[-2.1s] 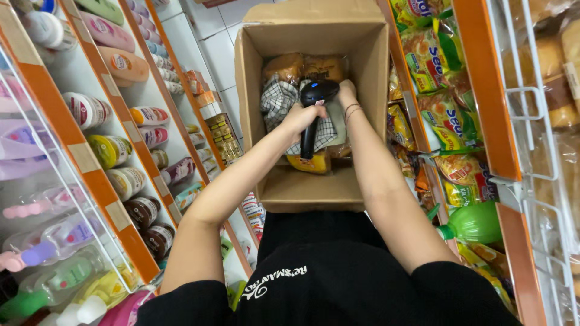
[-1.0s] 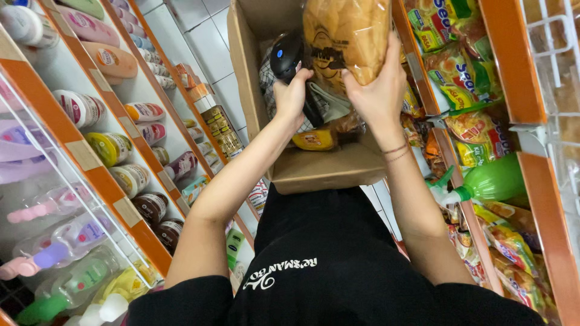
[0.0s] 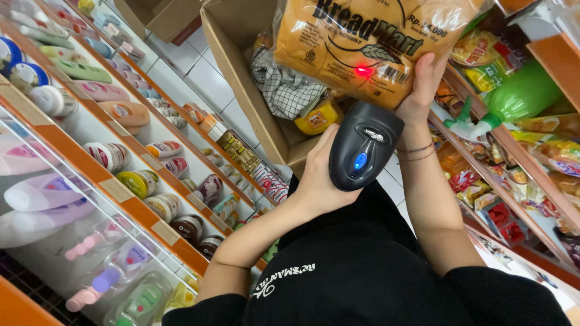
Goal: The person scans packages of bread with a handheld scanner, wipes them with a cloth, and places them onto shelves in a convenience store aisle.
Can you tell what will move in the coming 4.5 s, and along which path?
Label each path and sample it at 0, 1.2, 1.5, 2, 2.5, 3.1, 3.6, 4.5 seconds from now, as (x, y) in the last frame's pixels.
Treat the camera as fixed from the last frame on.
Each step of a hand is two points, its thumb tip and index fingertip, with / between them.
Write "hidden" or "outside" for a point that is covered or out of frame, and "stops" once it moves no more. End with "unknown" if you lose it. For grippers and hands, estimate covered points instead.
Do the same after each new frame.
black handheld barcode scanner: (364, 147) (523, 264) outside outside outside outside outside (338, 74)
large square BreadMart Roti Kasur pack: (372, 38) outside outside outside outside outside outside hidden
left hand: (366, 175)/(361, 134) outside outside outside outside outside outside (360, 119)/(347, 89)
right hand: (433, 54)/(433, 24) outside outside outside outside outside outside (507, 130)/(515, 116)

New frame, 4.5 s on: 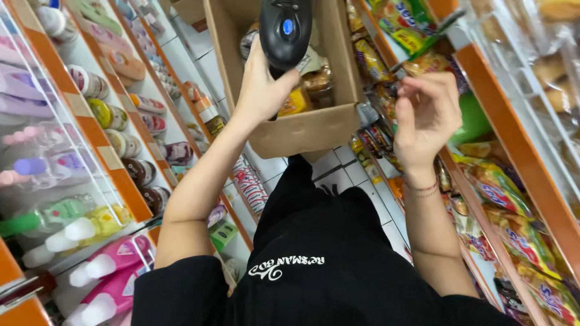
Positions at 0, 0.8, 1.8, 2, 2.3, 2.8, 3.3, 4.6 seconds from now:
black handheld barcode scanner: (285, 32) (263, 52) (267, 44) stops
round wrapped Breadmart bun: (251, 36) (257, 33) outside outside outside (452, 5) hidden hidden
left hand: (293, 72)/(285, 39) (280, 65)/(259, 62) (282, 32)/(268, 29) (279, 13)/outside (304, 8)/outside (400, 43)/outside outside unknown
right hand: (399, 92)/(407, 80) (277, 42)/(265, 21) outside outside (319, 32)/outside (425, 72)/(475, 40) outside outside

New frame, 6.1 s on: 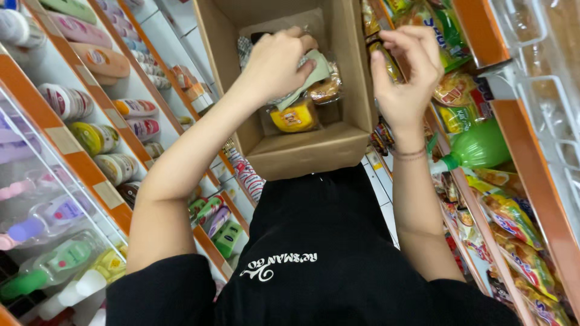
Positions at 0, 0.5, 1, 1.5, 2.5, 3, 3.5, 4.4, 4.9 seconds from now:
oval wrapped Breadmart bun: (324, 87) (333, 87) (314, 59) (332, 78) outside hidden hidden hidden hidden
pale green cloth: (310, 74) (315, 57) (312, 91) stops
left hand: (311, 64)/(312, 48) (327, 99)/(334, 65) (303, 46)/(317, 40) (320, 85)/(312, 27) (514, 217)/outside unknown
right hand: (377, 50)/(383, 35) (354, 41)/(354, 29) (353, 46)/(352, 34) (341, 92)/(363, 42) (536, 232)/outside unknown

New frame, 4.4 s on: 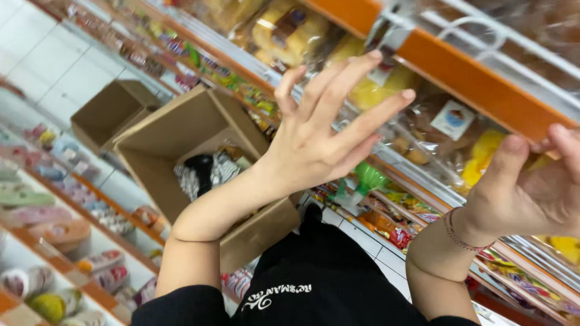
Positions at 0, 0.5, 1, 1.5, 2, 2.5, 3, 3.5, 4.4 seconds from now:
long Breadmart chocolate loaf pack: (230, 152) (230, 152) (233, 151) (241, 151) (201, 140) (263, 159) (292, 179) (294, 181) (266, 201)
pale green cloth: (239, 185) (239, 185) (239, 185) (239, 185) (239, 185) (239, 185) (240, 179) (241, 173) (191, 192)
left hand: (370, 132)/(402, 98) (204, 174)/(198, 157) (237, 154)/(228, 138) (241, 151)/(229, 139) (199, 156)/(199, 130) unknown
right hand: (510, 130)/(550, 120) (237, 158)/(232, 151) (236, 156)/(232, 150) (242, 155)/(237, 150) (234, 153)/(228, 126) (284, 158)/(256, 141) (317, 185)/(282, 166) (318, 182)/(286, 167) (284, 171)/(254, 159)

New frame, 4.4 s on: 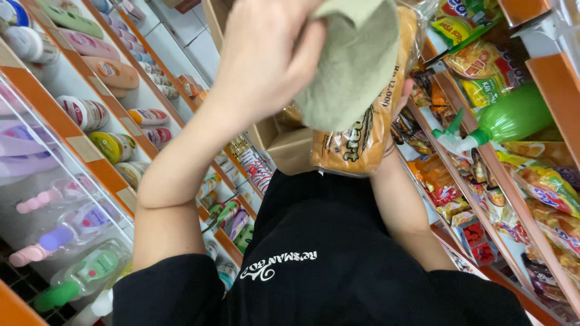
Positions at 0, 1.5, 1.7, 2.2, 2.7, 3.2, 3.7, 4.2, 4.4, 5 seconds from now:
long Breadmart chocolate loaf pack: (367, 113) (425, 37) (446, 27) (366, 5) (380, 6) (320, 59) (315, 79) (346, 72) (357, 75) (374, 98)
pale green cloth: (349, 63) (343, 133) (311, 116) (334, 95) (347, 35) (304, 24) outside (299, 8) stops
black and white checkered cloth: (281, 57) (281, 57) (281, 57) (281, 57) (281, 57) (281, 57) (281, 57) (281, 57) (281, 57) (307, 73)
left hand: (328, 30)/(322, 25) (353, 167)/(371, 147) (286, 118)/(308, 90) (374, 116)/(351, 77) (349, 71)/(364, 22) (307, 49)/(320, 3) outside outside (311, 19)/(303, 19) (297, 69)/(302, 69)
right hand: (413, 81)/(372, 52) (469, 56)/(438, 15) (494, 31)/outside (438, 20)/outside (381, 65)/(357, 17) (317, 89)/(324, 55) (305, 110)/(324, 70) (344, 103)/(347, 71) (355, 102)/(358, 71) (369, 127)/(371, 97)

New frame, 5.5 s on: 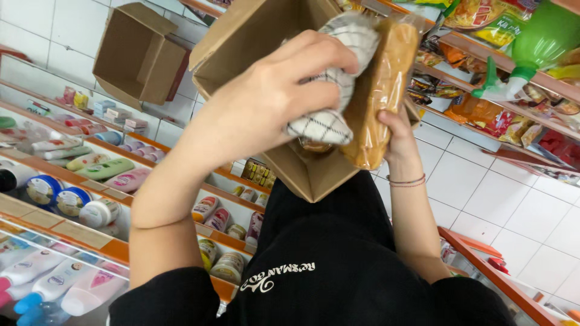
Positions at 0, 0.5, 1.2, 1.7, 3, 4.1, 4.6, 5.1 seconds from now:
black handheld barcode scanner: (278, 87) (278, 87) (278, 87) (278, 87) (278, 87) (271, 84) (299, 40) (362, 139)
long Breadmart chocolate loaf pack: (385, 91) (387, 72) (346, 111) (417, 94) (392, 87) (432, 93) (419, 72) (439, 99)
black and white checkered cloth: (333, 77) (377, 90) (326, 89) (297, 146) (374, 105) (343, 100) stops
left hand: (317, 124)/(316, 110) (383, 162)/(393, 115) (356, 151)/(348, 88) (287, 187)/(283, 104) (387, 159)/(404, 142) (293, 100)/(277, 74) (308, 75)/(284, 37) (351, 176)/(356, 141)
right hand: (381, 116)/(377, 87) (385, 101)/(359, 78) (373, 122)/(344, 94) (344, 124)/(364, 56) (406, 116)/(384, 84) (469, 120)/(445, 90) (440, 79)/(404, 51) (484, 72)/(443, 30)

